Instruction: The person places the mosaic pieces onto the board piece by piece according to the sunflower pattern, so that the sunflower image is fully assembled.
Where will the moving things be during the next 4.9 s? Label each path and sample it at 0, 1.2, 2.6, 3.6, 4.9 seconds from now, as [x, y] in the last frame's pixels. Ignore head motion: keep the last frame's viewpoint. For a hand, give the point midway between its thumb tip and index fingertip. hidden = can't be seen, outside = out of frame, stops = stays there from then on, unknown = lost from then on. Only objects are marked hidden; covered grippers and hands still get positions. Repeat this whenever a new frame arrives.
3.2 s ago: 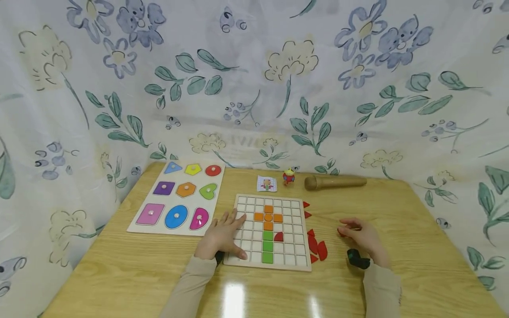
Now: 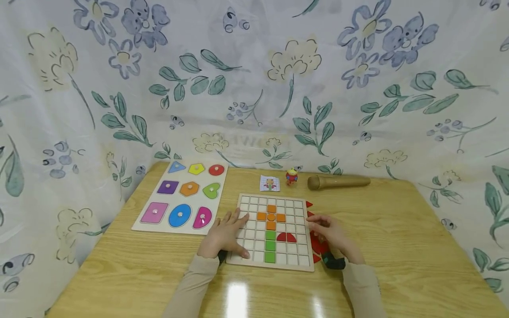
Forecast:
red quarter-circle mosaic piece: hidden [323, 245] [280, 247] stops
right hand: [303, 223] [316, 243] [274, 245] [312, 238] [309, 242]

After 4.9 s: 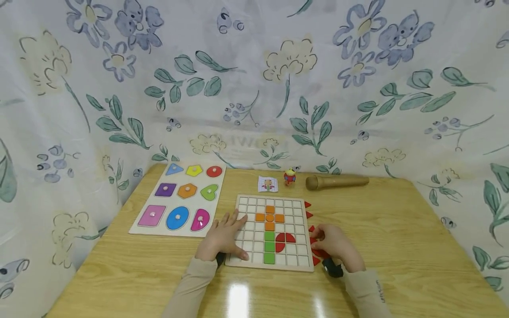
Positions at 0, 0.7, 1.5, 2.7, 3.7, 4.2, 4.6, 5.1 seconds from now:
red quarter-circle mosaic piece: [314, 240] [291, 228] [257, 236] stops
red quarter-circle mosaic piece: [315, 250] [315, 250] [315, 250] [315, 244] [302, 229] [257, 230] [249, 236] [249, 236]
right hand: [307, 243] [286, 226] [252, 237] [310, 248] [297, 226] [252, 228] [242, 235] [245, 230]

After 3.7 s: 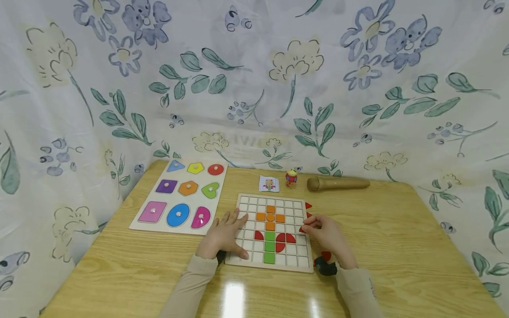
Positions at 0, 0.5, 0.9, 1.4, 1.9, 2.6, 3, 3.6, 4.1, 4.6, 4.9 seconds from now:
red quarter-circle mosaic piece: [303, 230] [258, 229] [250, 235] stops
red quarter-circle mosaic piece: [327, 255] [327, 255] [327, 255] [327, 255] [326, 256] [326, 256] [327, 253] [326, 247] stops
right hand: [298, 227] [253, 227] [242, 234] [246, 229] [299, 220] [316, 250] [315, 255] [315, 247] stops

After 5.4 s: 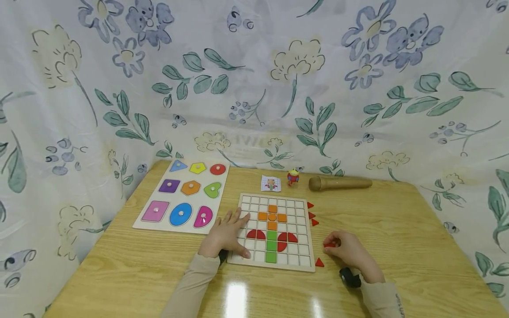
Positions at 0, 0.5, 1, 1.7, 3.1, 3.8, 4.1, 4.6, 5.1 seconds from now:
red quarter-circle mosaic piece: [329, 245] [317, 236] [274, 239] [262, 245] stops
red triangle mosaic piece: [312, 216] [312, 216] [312, 216] [312, 216] [311, 215] [312, 217] [297, 221] [282, 227] [281, 228]
right hand: [319, 249] [311, 233] [268, 235] [254, 244] [306, 218] [308, 217] [294, 220] [277, 226] [276, 227]

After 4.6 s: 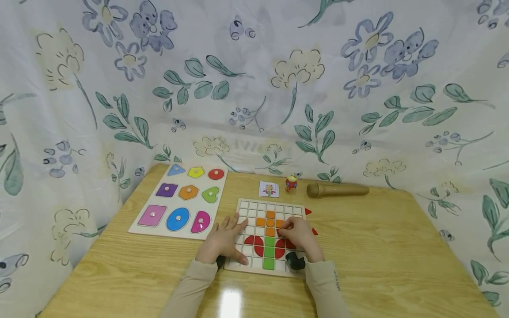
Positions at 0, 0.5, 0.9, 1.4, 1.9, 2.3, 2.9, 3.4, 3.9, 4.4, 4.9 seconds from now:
red triangle mosaic piece: [308, 211] [308, 211] [308, 211] [308, 211] [308, 211] [308, 214] [310, 215] [295, 211] [280, 215] stops
right hand: [276, 231] [274, 233] [274, 233] [280, 226] [307, 214] [304, 217] [305, 217] [289, 213] [275, 216] [276, 216] [298, 211]

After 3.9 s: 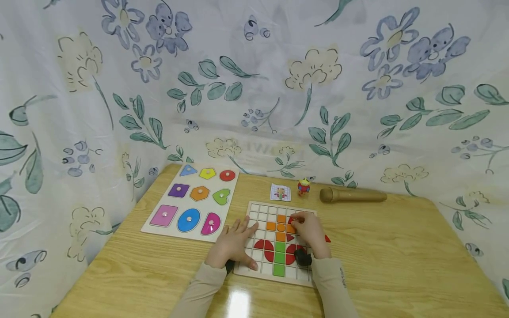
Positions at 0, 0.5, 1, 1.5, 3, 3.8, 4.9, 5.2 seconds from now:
red triangle mosaic piece: [328, 239] [328, 239] [327, 239] [327, 239] [276, 230] [272, 235] stops
right hand: [287, 220] [288, 220] [311, 216] [322, 235] [271, 228] [271, 229] [320, 230] [323, 260]

